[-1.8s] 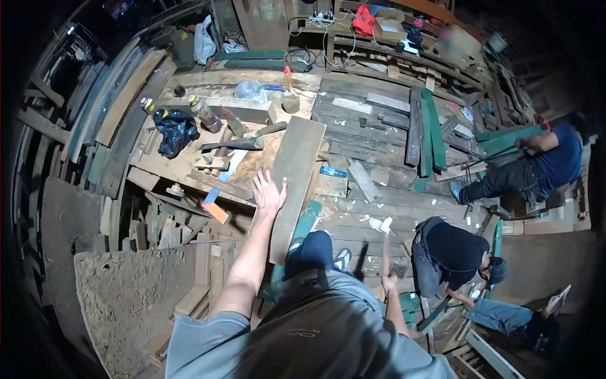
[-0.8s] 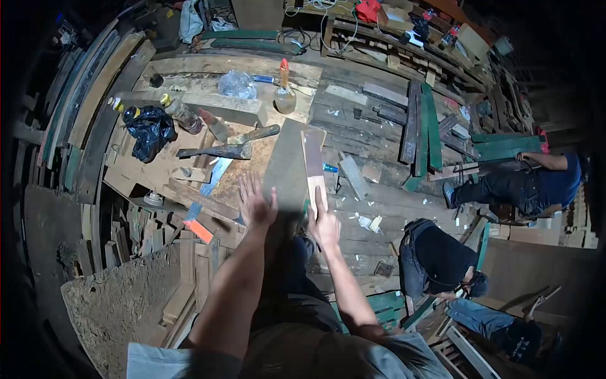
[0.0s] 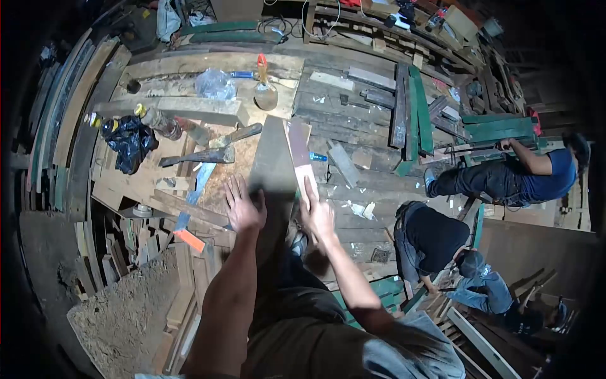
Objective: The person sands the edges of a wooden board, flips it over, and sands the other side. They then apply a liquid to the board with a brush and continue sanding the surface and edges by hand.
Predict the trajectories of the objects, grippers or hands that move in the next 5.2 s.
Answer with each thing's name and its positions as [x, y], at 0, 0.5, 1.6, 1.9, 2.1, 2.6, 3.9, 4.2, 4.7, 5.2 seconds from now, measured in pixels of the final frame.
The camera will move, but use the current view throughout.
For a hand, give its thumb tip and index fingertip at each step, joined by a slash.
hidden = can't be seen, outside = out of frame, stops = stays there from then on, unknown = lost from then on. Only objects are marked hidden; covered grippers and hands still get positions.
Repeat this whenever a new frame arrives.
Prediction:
wooden sanding stick with purple sandpaper: [305, 174] [300, 180] [297, 179] [296, 176] [297, 176] [298, 180] [296, 191] [297, 206] [294, 188] [301, 171]
right hand: [302, 201]/[309, 177] [304, 218]/[304, 204] [292, 201]/[301, 202] [288, 195]/[309, 187] [286, 187]/[314, 163] [281, 163]/[295, 141] [284, 164]/[291, 141] [286, 184]/[291, 161] [286, 158]/[293, 136] [295, 131]/[304, 113]

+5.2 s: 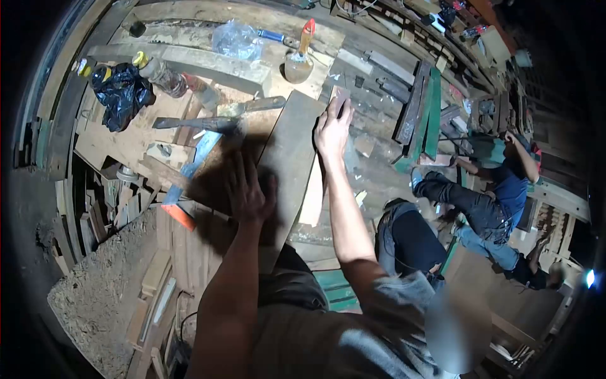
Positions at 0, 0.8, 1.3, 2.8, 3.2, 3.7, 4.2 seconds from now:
wide wooden board: [286, 171] [286, 171] [286, 171] [282, 147] [282, 140] [278, 140] [280, 132]
wooden sanding stick with purple sandpaper: [321, 161] [317, 162] [315, 166] [311, 186] [340, 231] [384, 282] [397, 266]
left hand: [272, 181]/[248, 158] [270, 175]/[248, 153] [271, 180]/[248, 156] [270, 157]/[248, 139] [267, 161]/[245, 146] [277, 170]/[248, 151] [283, 163]/[261, 147]
right hand: [324, 115]/[338, 98] [318, 122]/[330, 103] [317, 127]/[328, 107] [313, 154]/[323, 130] [347, 204]/[358, 185] [402, 267]/[409, 258] [412, 250]/[410, 243]

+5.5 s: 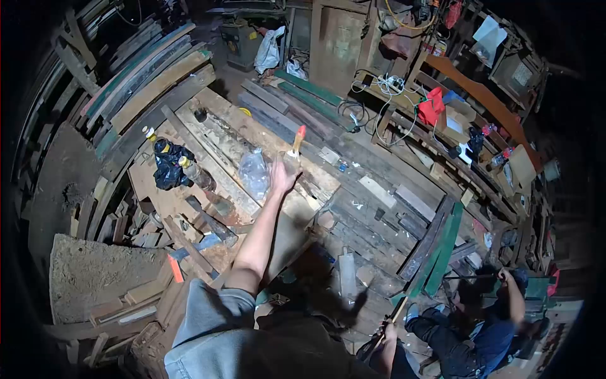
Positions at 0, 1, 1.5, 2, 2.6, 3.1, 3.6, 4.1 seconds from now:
wide wooden board: [287, 237] [287, 237] [287, 237] [287, 237] [287, 237] [256, 247] [262, 253] [257, 262]
wooden sanding stick with purple sandpaper: [393, 320] [386, 328] [391, 319] [396, 309] [383, 306] [334, 334] [321, 322] [246, 328]
small jar with an orange-handled brush: [292, 160] [285, 149] [276, 148] stops
left hand: [301, 170]/[281, 152] [292, 157]/[278, 146] [284, 153]/[266, 145] [291, 151]/[264, 141] [297, 224]/[277, 213] [267, 310]/[254, 299] [204, 299]/[192, 293] [230, 332]/[235, 324]
right hand: [387, 319]/[386, 317] [382, 326]/[381, 323] [382, 313]/[379, 316] [383, 299]/[381, 301] [366, 308]/[367, 307] [328, 340]/[332, 336] [317, 333]/[324, 325] [243, 340]/[251, 331]

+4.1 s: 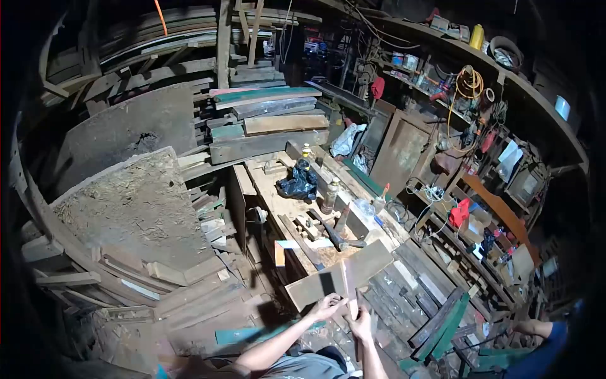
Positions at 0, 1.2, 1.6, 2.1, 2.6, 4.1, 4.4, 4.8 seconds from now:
wooden sanding stick with purple sandpaper: [352, 303] [347, 308] [348, 311] [330, 311] [313, 301] [294, 318] [294, 318] [293, 306]
left hand: [344, 300]/[343, 299] [290, 289]/[290, 293] [284, 275]/[281, 288] [304, 289]/[293, 282] [319, 301]/[305, 305] [305, 324]/[294, 321] [305, 325]/[290, 316] [300, 311]/[286, 300]
right hand: [344, 315]/[353, 308] [340, 327]/[351, 323] [341, 331]/[349, 329] [326, 331]/[341, 324] [310, 325]/[328, 312] [318, 279]/[312, 264] [317, 279]/[311, 263] [316, 278]/[314, 260]

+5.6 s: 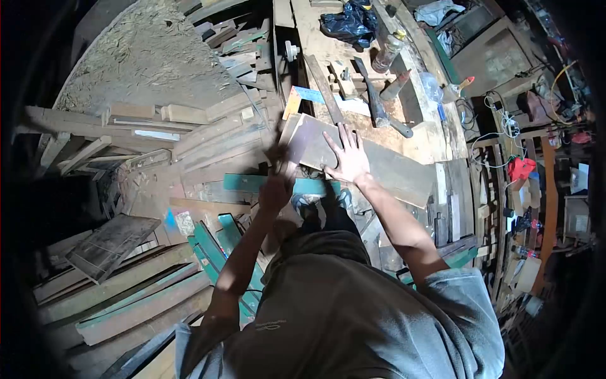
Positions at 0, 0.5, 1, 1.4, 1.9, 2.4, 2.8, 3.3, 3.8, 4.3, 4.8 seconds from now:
wooden sanding stick with purple sandpaper: [288, 165] [287, 167] [278, 175] [280, 163] [280, 163] [280, 158] [277, 164] [285, 153] [275, 158] [268, 153] [265, 155]
left hand: [293, 181]/[284, 175] [293, 182]/[283, 177] [286, 186]/[275, 163] [291, 168]/[276, 151] [293, 164]/[284, 156] [293, 160]/[286, 139] [291, 163]/[281, 142] [296, 157]/[290, 136] [286, 156]/[279, 135] [280, 151]/[282, 140] [281, 152]/[277, 139]

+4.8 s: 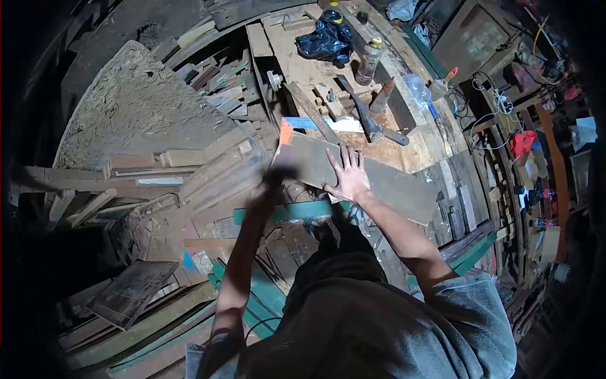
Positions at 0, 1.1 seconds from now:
left hand: [283, 185]/[277, 173] [274, 202]/[273, 187]

